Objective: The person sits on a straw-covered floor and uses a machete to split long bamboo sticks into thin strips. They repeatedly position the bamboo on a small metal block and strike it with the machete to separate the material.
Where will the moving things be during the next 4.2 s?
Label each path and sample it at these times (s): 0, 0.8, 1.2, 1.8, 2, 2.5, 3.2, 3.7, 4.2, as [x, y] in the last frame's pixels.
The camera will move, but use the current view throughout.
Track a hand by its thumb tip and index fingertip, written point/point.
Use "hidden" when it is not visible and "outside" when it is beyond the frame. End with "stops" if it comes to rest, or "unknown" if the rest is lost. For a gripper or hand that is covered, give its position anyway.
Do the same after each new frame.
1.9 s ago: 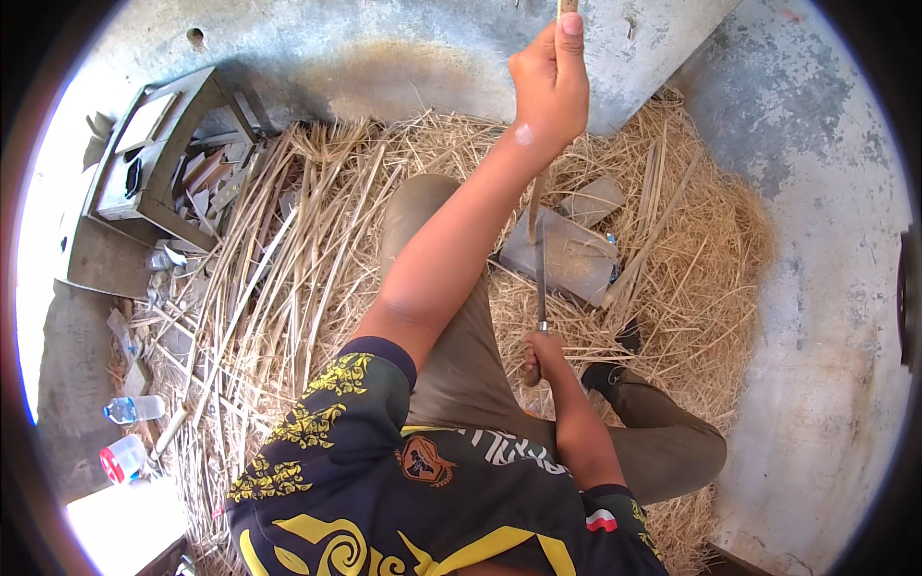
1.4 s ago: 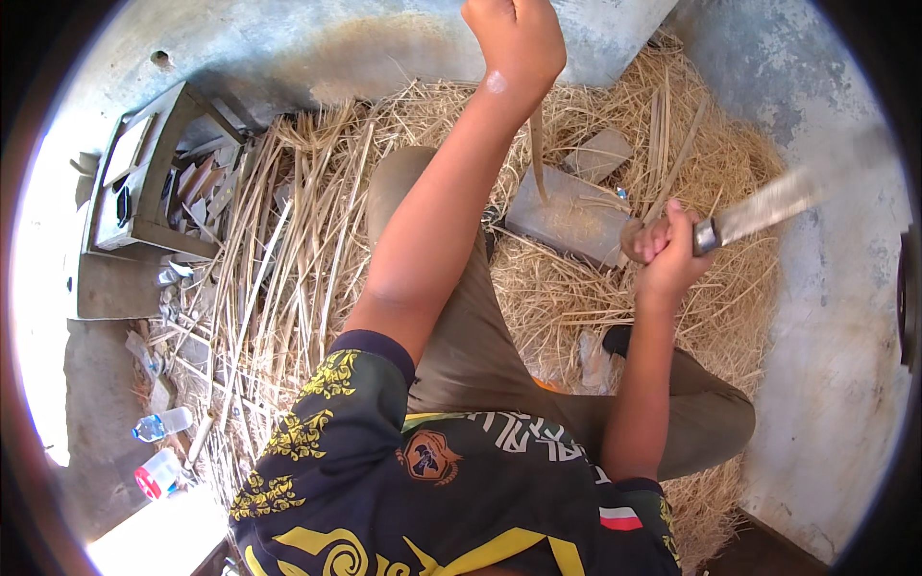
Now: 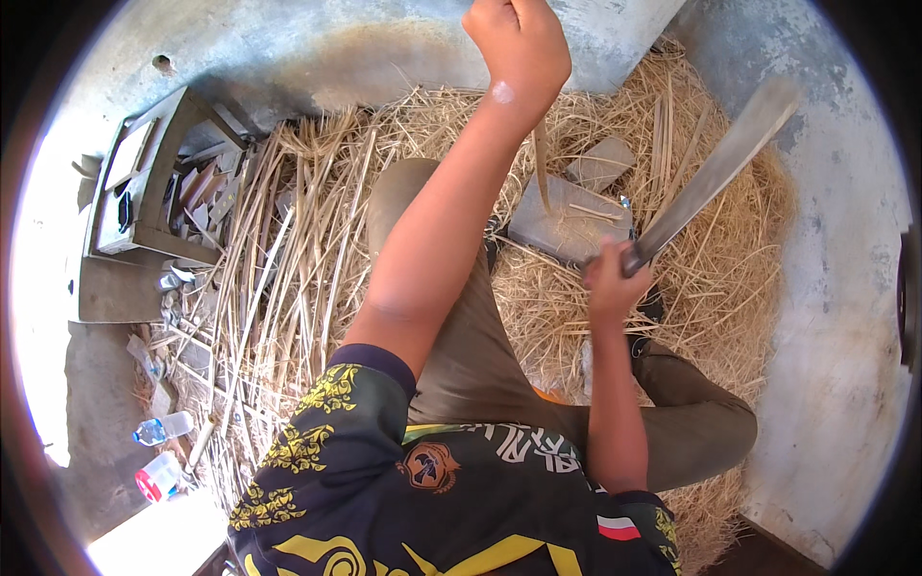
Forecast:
machete with curved handle: [689, 199] [555, 254] [655, 159] [686, 179] [562, 235] [557, 247] [674, 213] [650, 207] [701, 227]
long bamboo stick: [540, 137] [551, 133] [550, 127] [547, 138] [550, 150] [549, 155] [541, 140] [544, 136] [549, 132]
left hand: outside outside/[535, 14] outside/[534, 20] outside/[530, 21] outside/[542, 26] outside/[551, 22] outside/[528, 18] outside/[545, 23] outside/[548, 27]
right hand: [597, 245]/[595, 264] [549, 302]/[550, 308] [589, 237]/[592, 264] [594, 241]/[593, 259] [545, 288]/[548, 300] [551, 301]/[553, 312] [624, 257]/[627, 278] [602, 264]/[602, 278] [629, 260]/[632, 280]

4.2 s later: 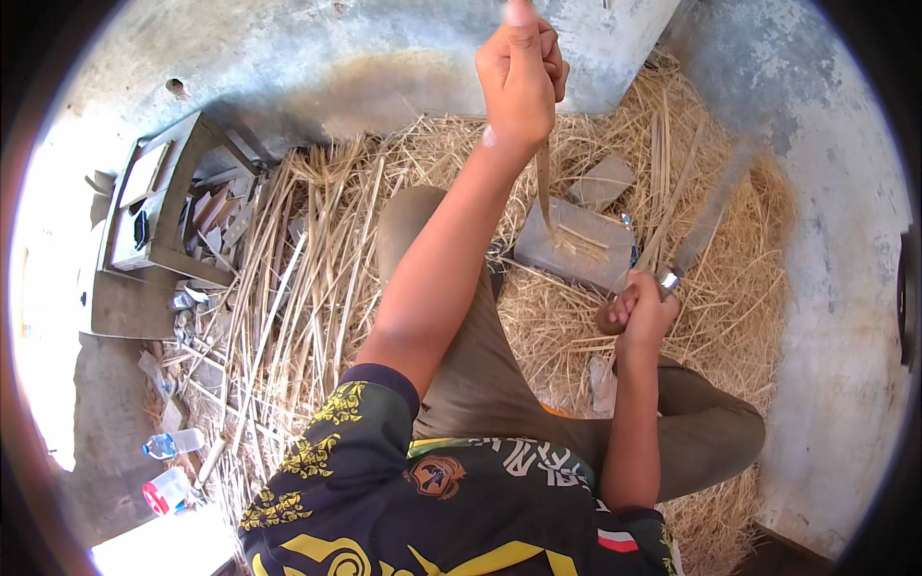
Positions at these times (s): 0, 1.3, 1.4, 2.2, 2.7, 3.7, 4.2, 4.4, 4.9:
machete with curved handle: [696, 238] [662, 232] [682, 233] [688, 246] [730, 294] [690, 218] [648, 213] [641, 211] [640, 219]
long bamboo stick: [543, 158] [537, 156] [537, 154] [560, 166] [584, 146] [587, 135] [621, 167] [618, 170] [602, 152]
left hand: [508, 7]/[537, 59] [485, 2]/[518, 52] outside/[524, 52] [539, 11]/[563, 69] [524, 16]/[559, 73] [650, 62]/[622, 68] [674, 137]/[673, 117] [658, 119]/[659, 109] [641, 61]/[642, 89]
right hand: [629, 275]/[632, 294] [597, 287]/[597, 298] [600, 285]/[598, 296] [605, 290]/[604, 302] [636, 292]/[638, 308] [611, 304]/[624, 323] [577, 320]/[587, 334] [569, 321]/[579, 335] [583, 311]/[592, 331]

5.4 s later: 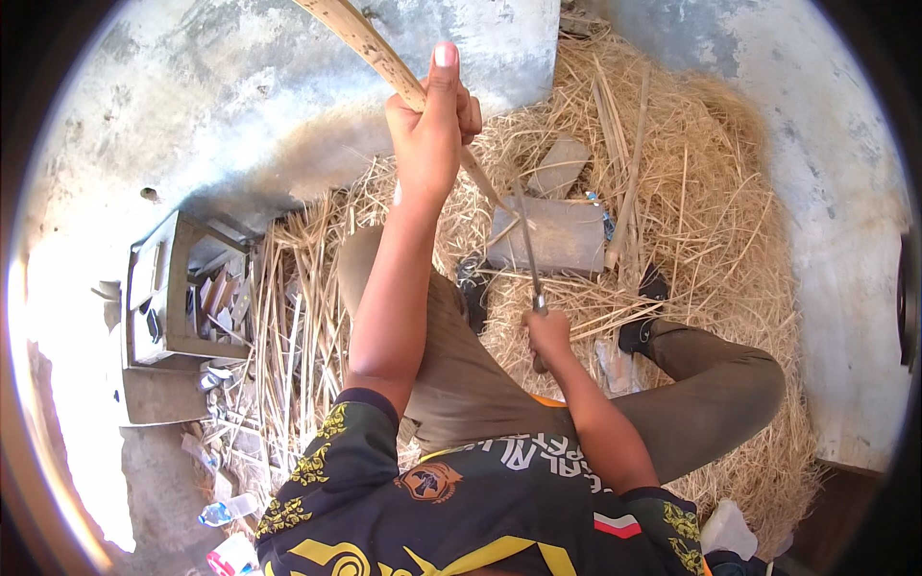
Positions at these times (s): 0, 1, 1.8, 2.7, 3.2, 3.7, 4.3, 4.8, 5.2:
machete with curved handle: [530, 262] [583, 181] [534, 199] [534, 172] [558, 195] [609, 155] [606, 169] [612, 196] [613, 191]
long bamboo stick: [465, 156] [447, 150] [443, 142] [461, 108] [504, 121] [407, 93] [440, 157] stops
left hand: [441, 49]/[437, 120] [414, 40]/[415, 112] [460, 59]/[453, 99] [534, 103]/[506, 127] [578, 147]/[560, 152] [436, 52]/[475, 82] [431, 52]/[470, 83] [421, 54]/[456, 82] [426, 53]/[459, 85]
right hand: [526, 317]/[531, 324] [538, 276]/[557, 290] [525, 286]/[540, 295] [519, 295]/[527, 299] [594, 149]/[598, 138] [626, 119]/[632, 122] [636, 130]/[648, 131] [641, 157]/[649, 167] [655, 147]/[660, 152]

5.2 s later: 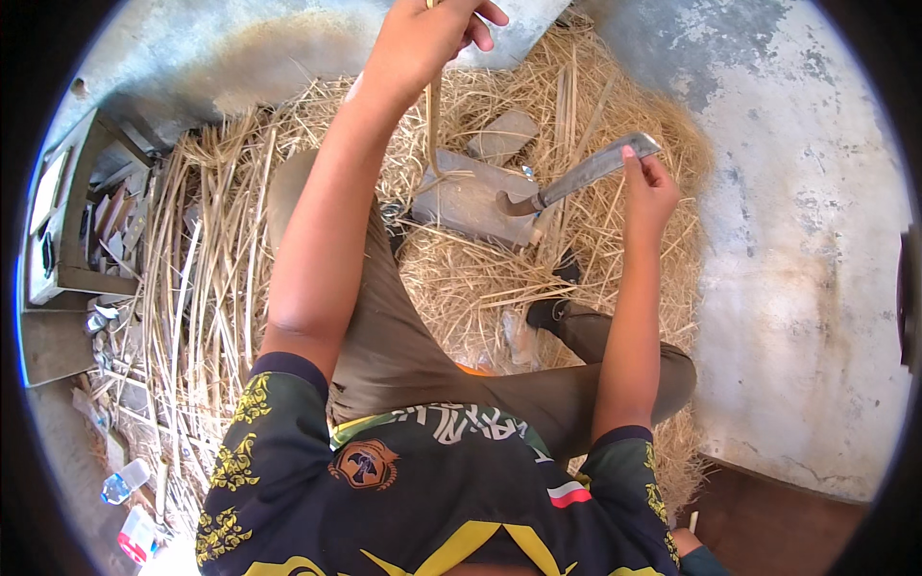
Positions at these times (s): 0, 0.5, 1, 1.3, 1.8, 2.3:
machete with curved handle: [576, 177] [645, 159] [652, 122] [719, 104] [673, 137] [712, 152]
left hand: outside/[496, 25] outside/[511, 29] outside/[494, 26] outside/[493, 24] outside/[481, 18] outside/[476, 17]
right hand: [633, 152]/[634, 158] [712, 126]/[714, 132] [710, 93]/[715, 99] [805, 79]/[812, 87] [712, 100]/[718, 111] [764, 135]/[769, 138]

